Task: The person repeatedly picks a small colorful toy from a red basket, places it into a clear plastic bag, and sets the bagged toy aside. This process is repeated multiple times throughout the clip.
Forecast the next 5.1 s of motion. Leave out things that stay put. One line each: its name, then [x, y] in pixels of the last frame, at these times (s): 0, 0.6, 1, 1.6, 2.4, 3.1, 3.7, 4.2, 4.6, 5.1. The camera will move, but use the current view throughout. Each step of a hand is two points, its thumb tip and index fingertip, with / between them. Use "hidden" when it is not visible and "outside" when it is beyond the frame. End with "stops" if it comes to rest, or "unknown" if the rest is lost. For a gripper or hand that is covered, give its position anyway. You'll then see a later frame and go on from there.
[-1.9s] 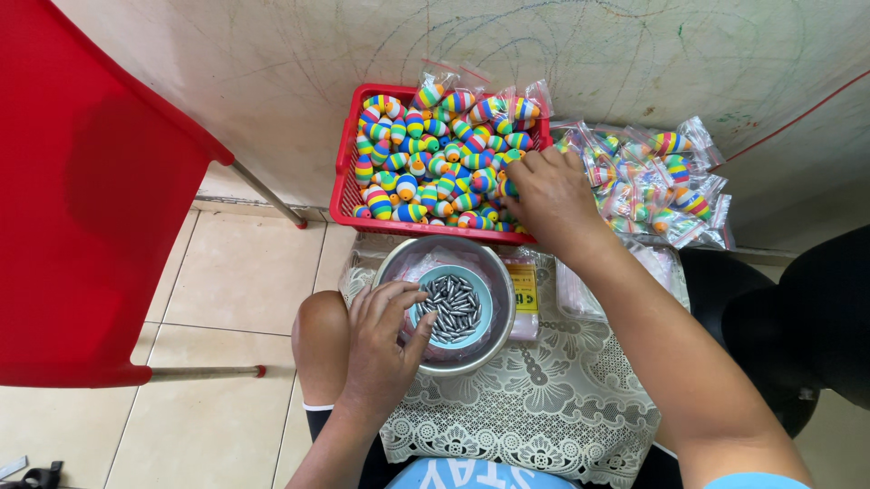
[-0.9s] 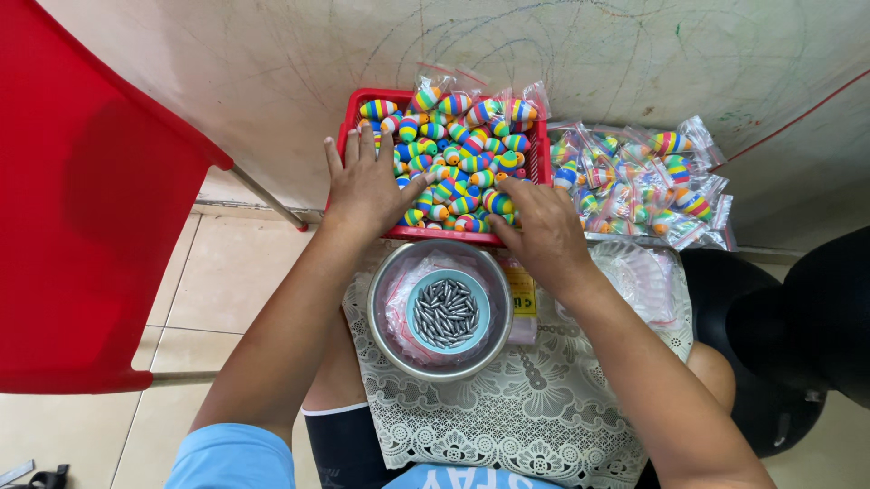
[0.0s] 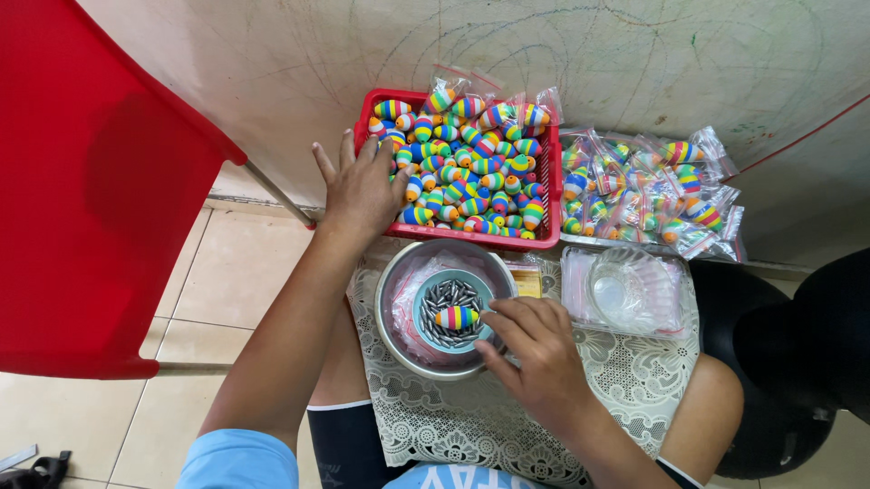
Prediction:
small clear zip bag: hidden hidden hidden hidden [445, 298] [514, 354] [508, 367] [501, 379] [512, 378] [519, 369]
left hand: [407, 170]/[389, 143] [397, 313]/[396, 305] [395, 289]/[400, 280] [404, 293]/[398, 281] [440, 321]/[436, 322] [496, 349]/[492, 347] [495, 368]/[488, 373] [488, 377]/[470, 330] [544, 413]/[532, 369] [531, 384]/[525, 340]
right hand: [476, 345]/[483, 315] [530, 369]/[531, 352] [472, 379]/[486, 338] [471, 379]/[486, 340] [523, 369]/[504, 326] [515, 335]/[515, 330] [532, 362]/[524, 352] [525, 363]/[527, 382] [528, 370]/[544, 405] [542, 397]/[555, 361]

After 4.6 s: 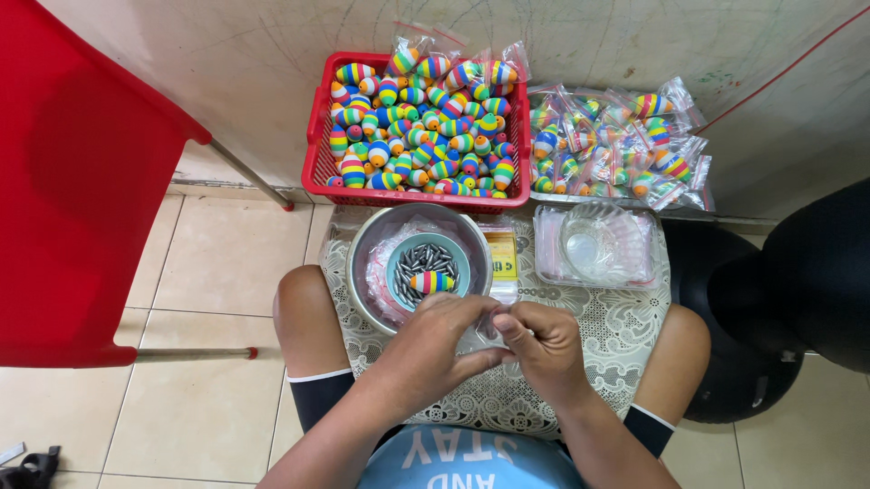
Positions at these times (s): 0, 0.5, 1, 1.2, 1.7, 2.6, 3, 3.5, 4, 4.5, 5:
rainbow-striped egg-shaped toy: [432, 283] [432, 283] [432, 283] [432, 283] [432, 283] [432, 283] [432, 283] [432, 283] [439, 267] [478, 296] [462, 316]
small clear zip bag: [484, 330] [489, 319] [492, 316] [491, 314] [473, 321] [449, 323] [396, 291] [365, 286] [393, 286] [452, 299] [475, 307]
left hand: [514, 360]/[504, 320] [502, 334]/[494, 292] [467, 322]/[466, 321] [458, 316]/[453, 317] [483, 331]/[478, 301] [471, 328]/[462, 301] [413, 310]/[395, 270] [380, 294]/[359, 262] [415, 303]/[383, 261] [476, 324]/[456, 280] [489, 315]/[482, 283]
right hand: [498, 321]/[516, 354] [512, 344]/[524, 309] [523, 332]/[519, 320] [523, 333]/[516, 326] [483, 348]/[467, 334] [476, 337]/[456, 324] [576, 271]/[560, 256] [491, 270]/[486, 252] [438, 284]/[436, 254] [485, 317]/[487, 287] [477, 317]/[475, 319]

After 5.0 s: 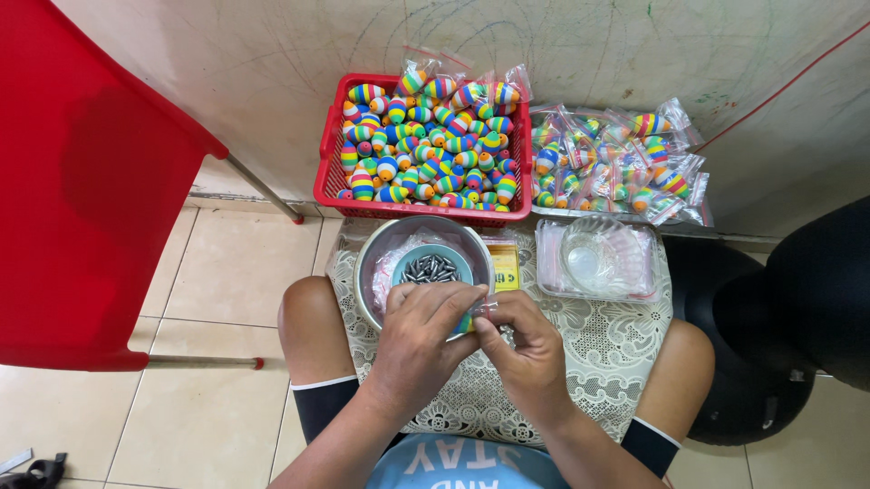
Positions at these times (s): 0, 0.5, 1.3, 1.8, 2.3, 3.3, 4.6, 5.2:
rainbow-striped egg-shaped toy: [464, 322] [448, 321] [465, 336] [472, 348] [468, 343] [449, 320] [651, 153] [643, 149]
small clear zip bag: [476, 314] [465, 319] [474, 329] [476, 339] [475, 338] [455, 313] [661, 150] [649, 148]
left hand: [489, 322]/[483, 290] [480, 330]/[468, 297] [486, 322]/[483, 320] [486, 326]/[484, 328] [488, 330]/[482, 334] [442, 299]/[441, 306] [434, 327]/[435, 308] [436, 332]/[436, 312]
right hand: [478, 323]/[476, 325] [485, 334]/[479, 331] [485, 345]/[494, 329] [486, 338]/[482, 336] [486, 339]/[488, 343] [491, 350]/[495, 356] [672, 147]/[682, 164] [637, 165]/[655, 158]

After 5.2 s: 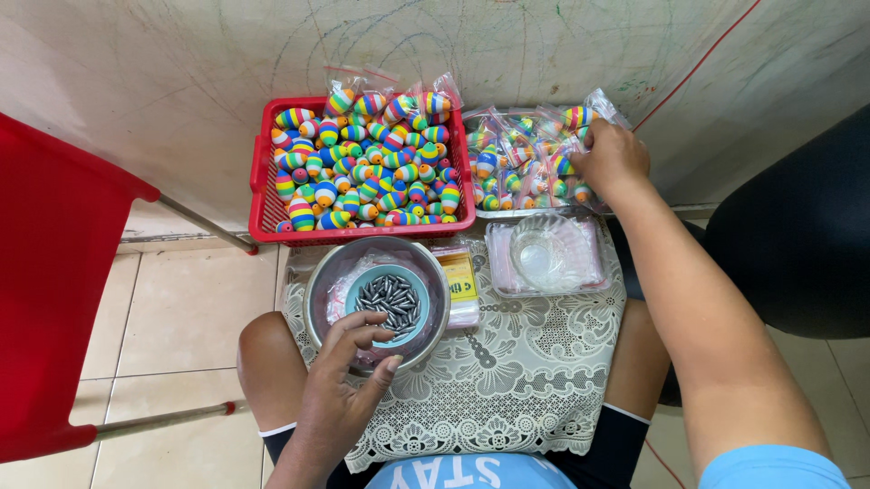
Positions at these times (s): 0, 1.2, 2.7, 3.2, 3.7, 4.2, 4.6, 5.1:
rainbow-striped egg-shaped toy: [578, 141] hidden hidden hidden hidden [549, 177] stops
small clear zip bag: [583, 140] hidden hidden hidden hidden [545, 179] stops
left hand: [394, 359]/[392, 337] [384, 354]/[385, 337] [394, 350]/[394, 332] [391, 355]/[394, 335] [351, 351]/[346, 330] [320, 331]/[315, 321] [342, 338]/[330, 333] [351, 336]/[328, 324]
right hand: [574, 157]/[590, 149] [591, 126]/[590, 124] [543, 157]/[561, 119] [544, 159]/[560, 122] [558, 136]/[581, 92] [521, 236]/[520, 207] [432, 347]/[430, 329] [436, 362]/[433, 341]

